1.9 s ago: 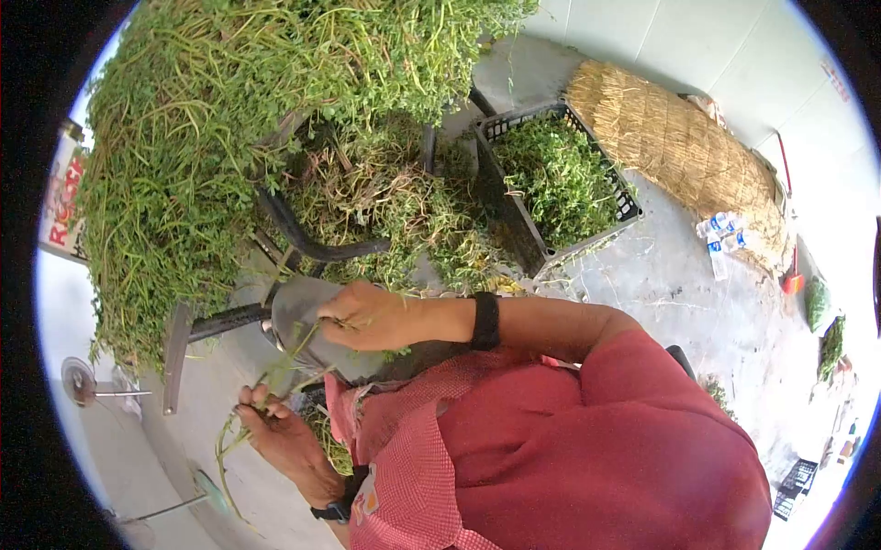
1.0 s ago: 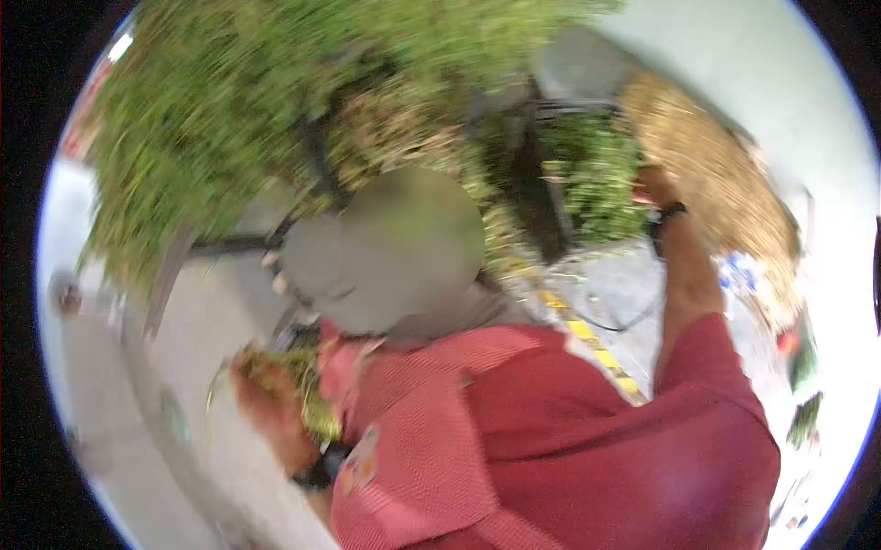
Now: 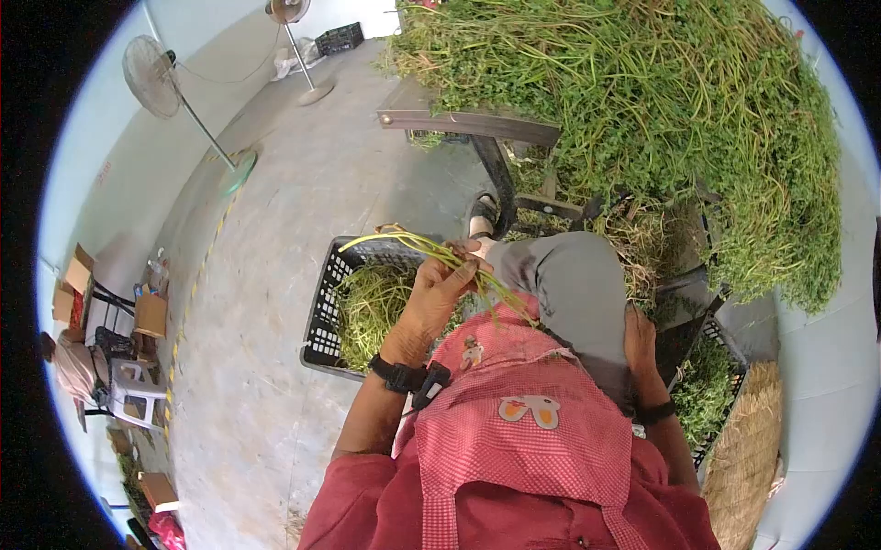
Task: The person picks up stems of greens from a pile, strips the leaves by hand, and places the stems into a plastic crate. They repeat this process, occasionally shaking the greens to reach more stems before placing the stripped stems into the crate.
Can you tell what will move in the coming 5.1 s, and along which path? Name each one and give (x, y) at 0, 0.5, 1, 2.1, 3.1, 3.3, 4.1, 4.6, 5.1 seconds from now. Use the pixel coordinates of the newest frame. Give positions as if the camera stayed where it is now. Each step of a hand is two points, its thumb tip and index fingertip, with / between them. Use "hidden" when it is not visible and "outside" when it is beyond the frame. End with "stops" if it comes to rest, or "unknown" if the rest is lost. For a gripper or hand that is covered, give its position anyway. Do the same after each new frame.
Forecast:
small bunch of stripped green stems: (440, 253) (445, 254) (521, 273) (451, 270) hidden hidden hidden hidden hidden
tangle of long brownish leafy stems: hidden hidden hidden hidden (646, 7) (646, 7) (646, 7) (646, 7) (678, 58)
left hand: (471, 262)/(476, 250) (474, 280)/(485, 274) (527, 299)/(536, 296) (456, 293)/(466, 292) (404, 310)/(405, 308) (419, 311)/(422, 310) (464, 315)/(469, 313) (460, 329)/(463, 328) (461, 330)/(464, 331)
right hand: (630, 307)/(630, 308) (633, 288)/(633, 275) (553, 251)/(553, 239) (660, 298)/(667, 289) (682, 63)/(696, 72) (704, 85)/(704, 94) (696, 142)/(714, 138) (712, 80)/(714, 79) (695, 55)/(695, 62)

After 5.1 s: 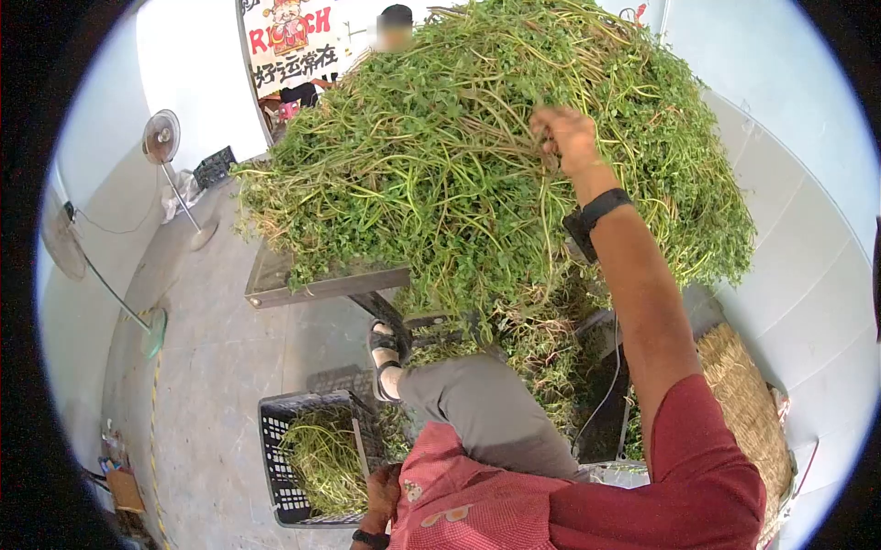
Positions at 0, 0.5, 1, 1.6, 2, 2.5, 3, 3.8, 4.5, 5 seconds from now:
tangle of long brownish leafy stems: (512, 132) (530, 172) (563, 158) (582, 101) (548, 33) (487, 106) (519, 134) stops
bunch of leafy green stems: hidden hidden hidden hidden hidden hidden hidden hidden (372, 381) (478, 313)
left hand: (399, 471)/(403, 468) (400, 465)/(405, 463) (401, 464)/(406, 463) (402, 458)/(409, 455) (408, 453)/(412, 453) (409, 455)/(413, 454) (414, 451)/(418, 447) (424, 420)/(430, 404) (370, 389)/(375, 413) (484, 324)/(485, 317)
right hand: (531, 117)/(534, 124) (529, 202)/(542, 182) (566, 175)/(577, 169) (582, 113)/(578, 127) outside/(557, 15) (505, 114)/(520, 102) (541, 102)/(539, 116) (439, 411)/(434, 398) (541, 163)/(531, 167) (485, 258)/(478, 263)

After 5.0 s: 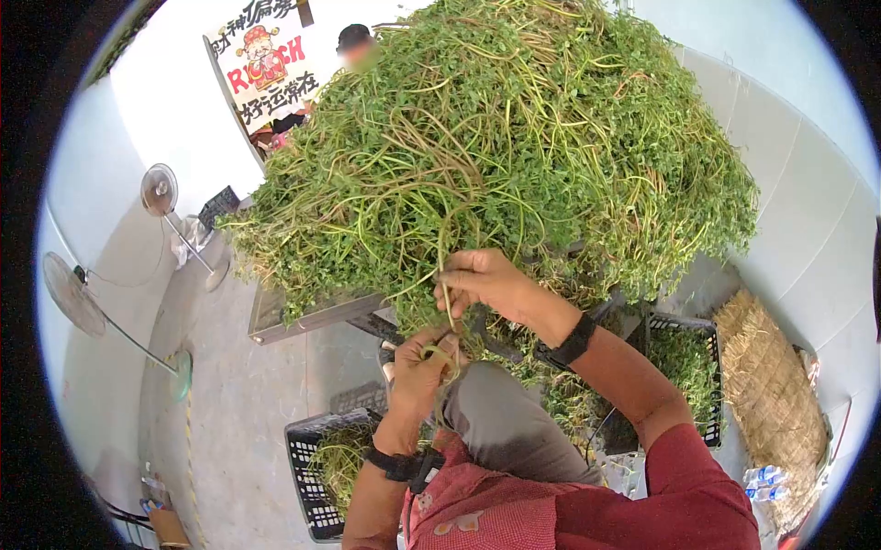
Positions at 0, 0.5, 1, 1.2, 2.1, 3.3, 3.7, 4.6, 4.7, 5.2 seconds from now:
bunch of leafy green stems: (446, 330) (456, 336) (436, 350) (441, 354) (419, 301) (339, 476) (353, 472) (401, 457) (399, 456) (397, 463)
left hand: (454, 339)/(457, 332) (458, 348)/(463, 343) (435, 365)/(436, 352) (437, 368)/(442, 361) (417, 314)/(411, 288) (253, 417)/(271, 423) (263, 419)/(279, 426) (347, 419)/(373, 418) (351, 419)/(378, 419) (315, 419)/(342, 425)
right hand: (443, 276)/(439, 280) (473, 185)/(477, 201) (472, 207)/(474, 212) (457, 220)/(461, 218) (446, 235)/(443, 177) (463, 255)/(458, 209) (427, 435)/(419, 415) (435, 444)/(434, 433) (444, 446)/(445, 440) (501, 375)/(500, 380)

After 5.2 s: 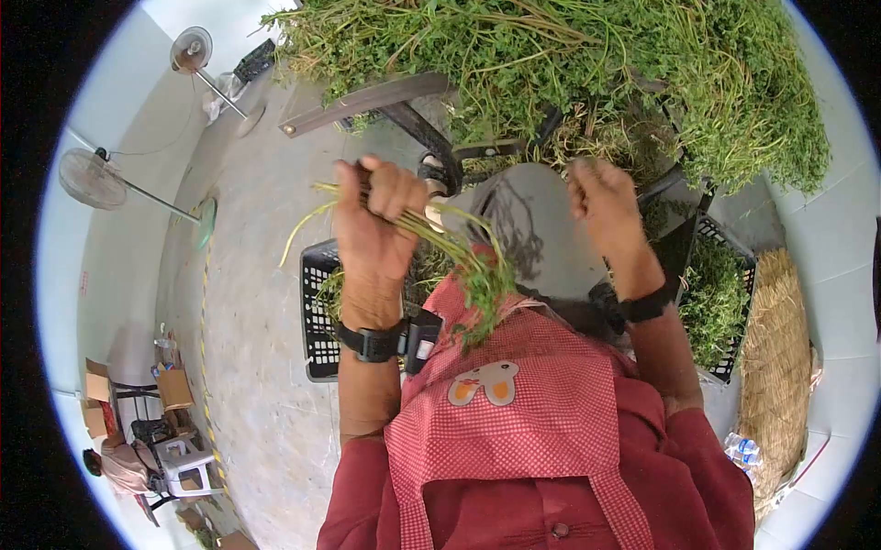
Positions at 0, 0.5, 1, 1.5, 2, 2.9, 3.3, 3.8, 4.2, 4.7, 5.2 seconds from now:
bunch of leafy green stems: (429, 234) (424, 220) (444, 231) (457, 234) (464, 241) (451, 231) (440, 216) (462, 223) (448, 217) (458, 221) (465, 229)
single thin green stem: hidden hidden (460, 189) (486, 180) (481, 186) (422, 144) (392, 143) (449, 144) (389, 137) (411, 139) (432, 139)
handful of plucked green leaves: hidden hidden hidden hidden (528, 176) (550, 189) (573, 227) (586, 229) (596, 231) (583, 209) (573, 192)
left hand: (338, 163)/(372, 167) (322, 174)/(361, 168) (379, 166)/(426, 177) (409, 163)/(445, 173) (420, 171)/(460, 185) (355, 171)/(392, 156) (332, 175)/(366, 150) (377, 172)/(416, 151) (334, 181)/(365, 152) (354, 172)/(389, 147) (370, 172)/(411, 148)
right hand: (571, 167)/(568, 175) (511, 229)/(500, 232) (518, 198)/(519, 201) (544, 187)/(534, 197) (515, 189)/(536, 182) (524, 197)/(526, 197) (555, 196)/(545, 204) (493, 210)/(489, 224) (590, 195)/(573, 209) (527, 213)/(516, 221) (572, 157)/(570, 176)

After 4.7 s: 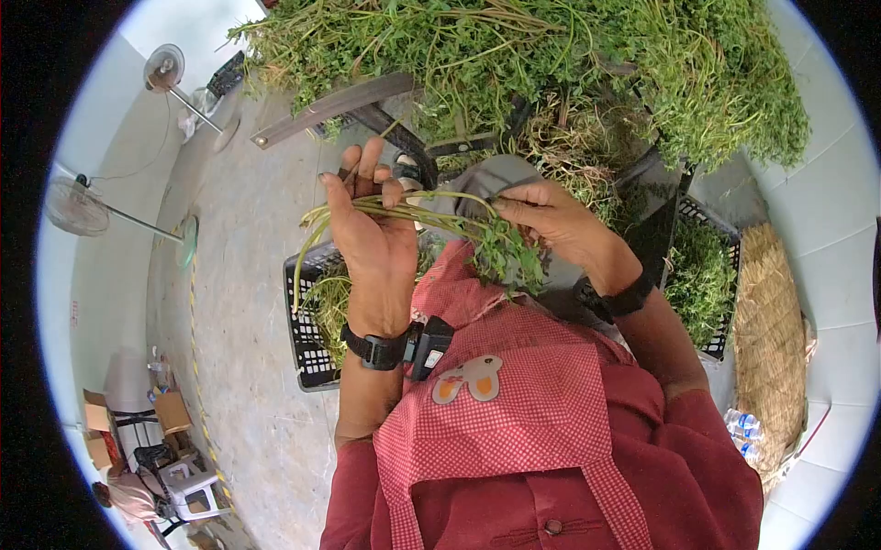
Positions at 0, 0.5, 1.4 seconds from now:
single thin green stem: (377, 140) (396, 138) (409, 144)
handful of plucked green leaves: (556, 196) (545, 181) (533, 187)
left hand: (322, 178)/(355, 150) (337, 176)/(377, 149) (356, 183)/(388, 156)
right hand: (498, 205)/(489, 214) (541, 146)/(541, 165) (487, 203)/(487, 217)

